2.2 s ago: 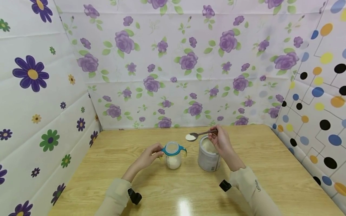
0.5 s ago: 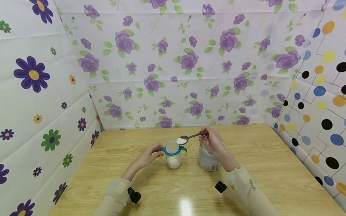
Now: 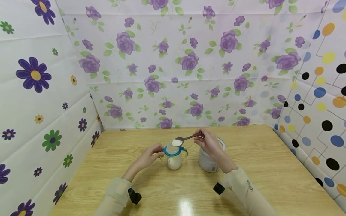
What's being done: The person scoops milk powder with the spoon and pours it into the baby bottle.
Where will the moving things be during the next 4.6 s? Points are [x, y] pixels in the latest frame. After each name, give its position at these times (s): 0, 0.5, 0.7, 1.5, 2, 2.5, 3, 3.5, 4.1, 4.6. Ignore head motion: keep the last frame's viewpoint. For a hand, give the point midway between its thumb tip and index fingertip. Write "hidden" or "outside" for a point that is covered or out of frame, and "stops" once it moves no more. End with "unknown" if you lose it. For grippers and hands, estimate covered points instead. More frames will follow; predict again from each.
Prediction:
right hand: [196, 130] [192, 130] [190, 132] [187, 137] [187, 135] [188, 134] [189, 133] [191, 131] [197, 128] [200, 127]

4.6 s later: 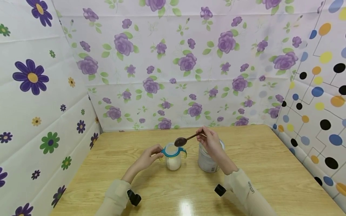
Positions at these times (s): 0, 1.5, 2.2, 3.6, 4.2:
dark brown spoon: [190, 137] [198, 135] [202, 135] [210, 135] [214, 136]
right hand: [198, 128] [208, 126] [212, 125] [219, 125] [222, 125]

